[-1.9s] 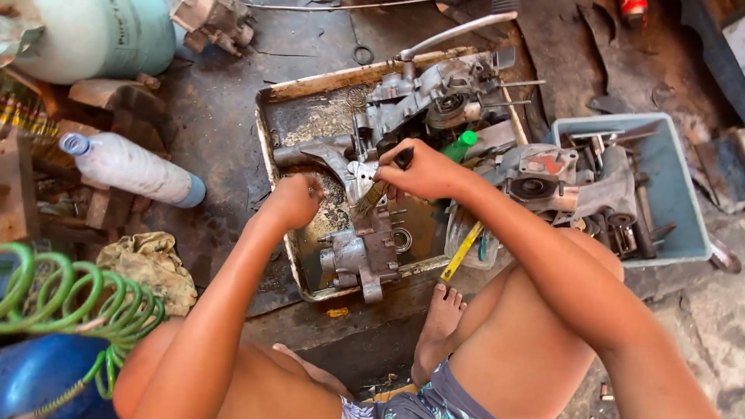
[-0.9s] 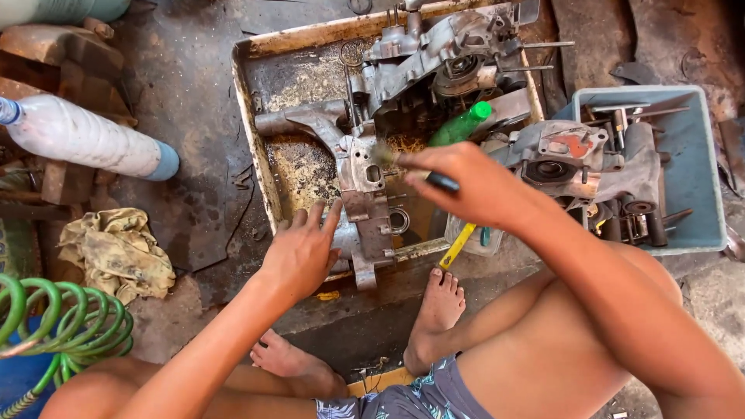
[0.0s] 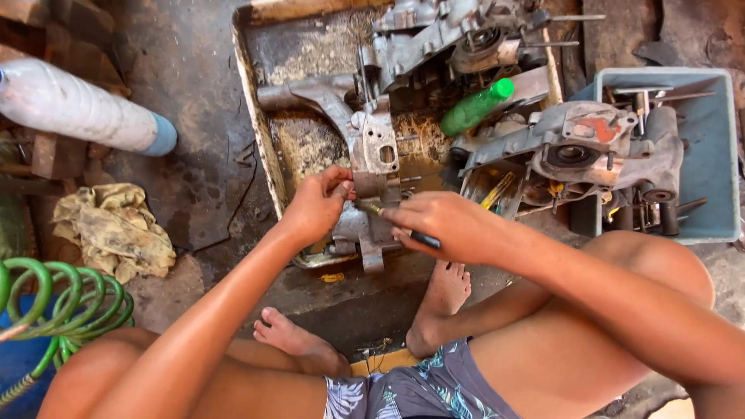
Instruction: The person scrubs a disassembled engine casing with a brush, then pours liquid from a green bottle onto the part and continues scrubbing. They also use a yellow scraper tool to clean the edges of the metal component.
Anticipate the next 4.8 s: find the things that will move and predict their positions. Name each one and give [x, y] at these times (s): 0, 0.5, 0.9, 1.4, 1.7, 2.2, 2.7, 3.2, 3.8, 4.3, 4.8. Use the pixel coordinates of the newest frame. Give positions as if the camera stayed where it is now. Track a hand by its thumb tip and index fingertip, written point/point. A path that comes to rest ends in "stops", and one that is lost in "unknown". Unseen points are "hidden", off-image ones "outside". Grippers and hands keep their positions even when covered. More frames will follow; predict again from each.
paintbrush with black-tipped handle: [393, 221] [410, 238] [414, 222] [426, 211] [423, 212] [423, 195] [405, 163] [345, 159] [363, 173] [357, 175] [356, 181]
green plastic bottle: [474, 109] [474, 109] [474, 109] [474, 109] [474, 109] [474, 109] [474, 109] [474, 109] [475, 96] [484, 89] [514, 128]
left hand: [346, 187]/[357, 178] [344, 189]/[356, 179] [342, 191]/[353, 178] [346, 191]/[355, 181] [345, 192]/[354, 183] [342, 198]/[352, 185] [377, 170]/[388, 189] [343, 149]/[350, 167] [361, 182]/[358, 194] [356, 181]/[352, 193] [355, 180]/[353, 183]
right hand: [396, 233]/[396, 225] [418, 250]/[419, 250] [417, 234]/[420, 227] [427, 226]/[427, 207] [419, 224]/[420, 207] [429, 214]/[427, 205] [407, 200]/[408, 178] [471, 112]/[525, 60] [451, 95]/[494, 95] [471, 108]/[485, 66] [470, 133]/[445, 111]

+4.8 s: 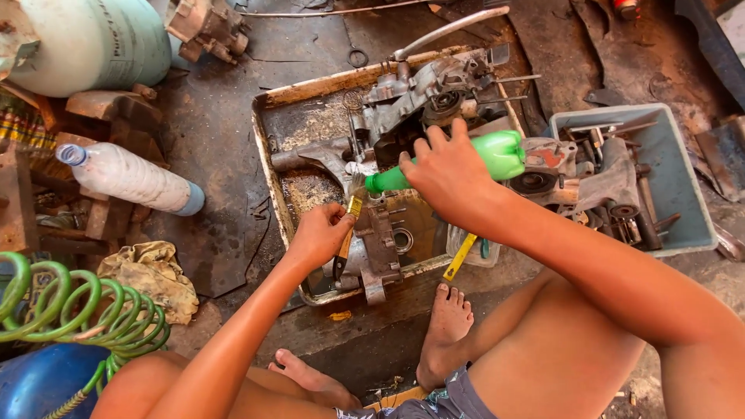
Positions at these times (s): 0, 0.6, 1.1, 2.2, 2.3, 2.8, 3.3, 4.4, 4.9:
paintbrush with black-tipped handle: [350, 221] [350, 221] [346, 220] [343, 216] [341, 213] [382, 212] [383, 202] [378, 211] [380, 176]
green plastic bottle: [460, 163] [476, 178] [481, 212] [439, 156] [437, 151] [453, 133] stops
left hand: [349, 220]/[349, 224] [347, 224]/[346, 229] [344, 224]/[343, 227] [342, 222]/[340, 224] [342, 218]/[339, 221] [373, 210]/[378, 212] [339, 203]/[339, 203] [339, 224]/[353, 214] [338, 234]/[351, 215]
right hand: [432, 173]/[411, 159] [446, 181]/[428, 163] [453, 230]/[451, 223] [427, 158]/[461, 144] [436, 148]/[480, 137] [400, 241]/[375, 209] [378, 216]/[372, 217] [384, 221]/[375, 225] [389, 174]/[380, 174]

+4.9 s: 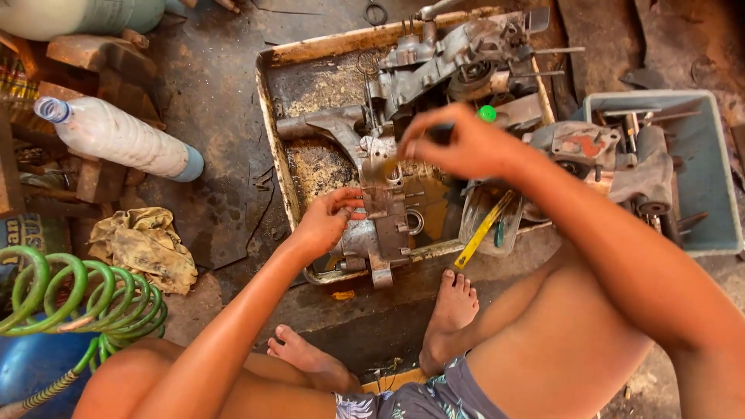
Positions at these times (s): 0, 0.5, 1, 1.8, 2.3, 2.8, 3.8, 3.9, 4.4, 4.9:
paintbrush with black-tipped handle: [402, 156] [406, 130] [408, 119] [415, 136] [412, 130] [414, 136] [416, 143] [411, 147] [412, 165] [410, 169]
grey metal engine casing with side arm: [377, 196] [377, 195] [386, 191] [386, 186] [386, 188] [391, 184] stops
right hand: [412, 155]/[402, 154] [410, 132]/[400, 133] [412, 125]/[405, 122] [424, 132]/[418, 131] [423, 139]/[421, 137] [425, 145]/[425, 140] [420, 139]/[420, 141] [413, 146]/[412, 142] [417, 165]/[411, 159] [410, 166]/[416, 165]

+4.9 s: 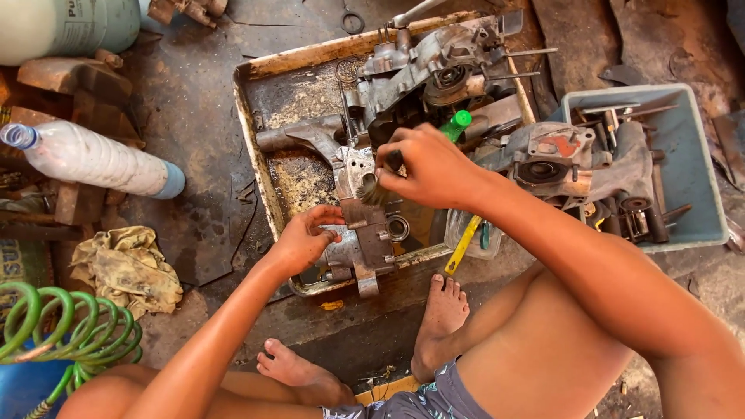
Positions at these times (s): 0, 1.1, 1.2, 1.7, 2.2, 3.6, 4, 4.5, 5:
paintbrush with black-tipped handle: [384, 179] [363, 161] [365, 156] [364, 171] [354, 186] [390, 168] [372, 214] [410, 226] [420, 223]
left hand: [328, 238]/[343, 212] [341, 222]/[344, 209] [339, 221]/[342, 210] [340, 221]/[344, 213] [340, 220]/[345, 216] [340, 216]/[343, 223] [344, 215]/[344, 222] [337, 215]/[343, 213] [336, 225]/[341, 220]
right hand: [383, 177]/[390, 175] [355, 176]/[363, 182] [355, 161]/[367, 165] [360, 187]/[369, 187] [351, 201]/[360, 197] [387, 166]/[391, 168] [372, 221]/[370, 213] [406, 226]/[411, 226] [418, 230]/[413, 224]

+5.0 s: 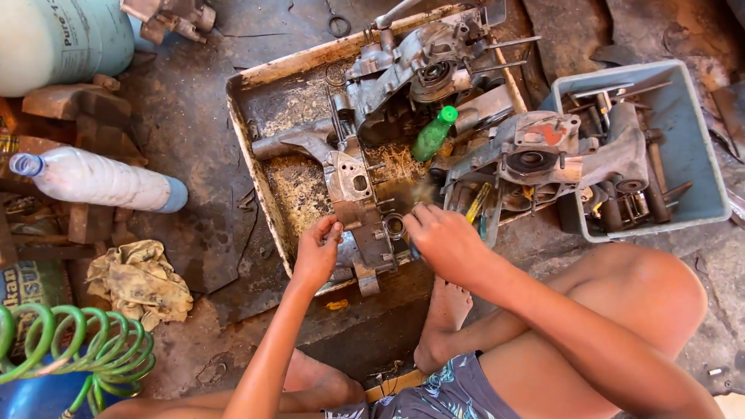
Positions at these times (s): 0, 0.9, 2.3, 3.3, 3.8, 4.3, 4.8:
paintbrush with black-tipped handle: [419, 221] [383, 254] [406, 262] [393, 269] [408, 276] [412, 263] [400, 289]
left hand: [339, 225]/[343, 220] [344, 245]/[353, 223] stops
right hand: [418, 229]/[412, 223] [377, 261]/[377, 251] [405, 269]/[401, 259] [388, 273]/[390, 271] [397, 279]/[394, 271] [405, 286]/[400, 279] [408, 289]/[397, 280]

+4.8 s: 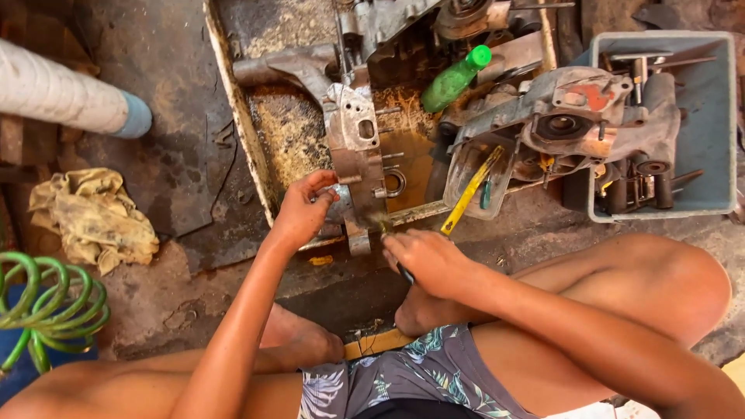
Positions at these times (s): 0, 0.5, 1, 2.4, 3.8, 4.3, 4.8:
paintbrush with black-tipped handle: [393, 254] [399, 250] [404, 264] [398, 252] [381, 246] [337, 251] [337, 211]
left hand: [330, 196]/[340, 178] [330, 194]/[340, 175] [331, 197]/[341, 178] [332, 195]/[340, 176] [327, 181]/[344, 167] [310, 165]/[328, 147] [329, 154]/[341, 135]
right hand: [402, 254]/[391, 243] [400, 259]/[398, 248] [401, 261]/[399, 250] [400, 264]/[395, 251] [377, 257]/[379, 247] [327, 244]/[332, 235] [340, 223]/[336, 190]

